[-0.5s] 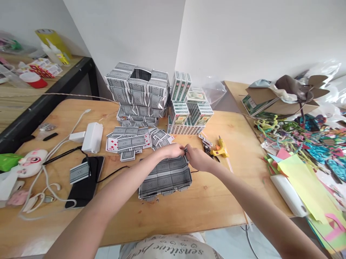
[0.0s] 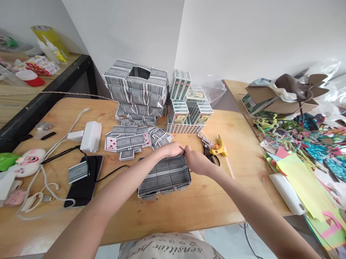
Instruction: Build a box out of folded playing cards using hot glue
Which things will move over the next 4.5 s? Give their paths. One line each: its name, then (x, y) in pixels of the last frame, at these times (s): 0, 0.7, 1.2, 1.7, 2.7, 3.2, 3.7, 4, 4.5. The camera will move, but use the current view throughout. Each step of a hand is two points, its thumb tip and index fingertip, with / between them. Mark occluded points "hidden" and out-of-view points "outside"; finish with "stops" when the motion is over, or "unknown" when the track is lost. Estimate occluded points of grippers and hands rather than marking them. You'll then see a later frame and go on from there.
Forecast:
right hand: (187, 156)/(186, 155) (188, 156)/(188, 156) (187, 155)/(189, 156) (187, 156)/(188, 157) (189, 158)/(188, 157) (189, 159)/(187, 156) (190, 158)/(191, 161) (191, 159)/(191, 163) (191, 163)/(192, 165)

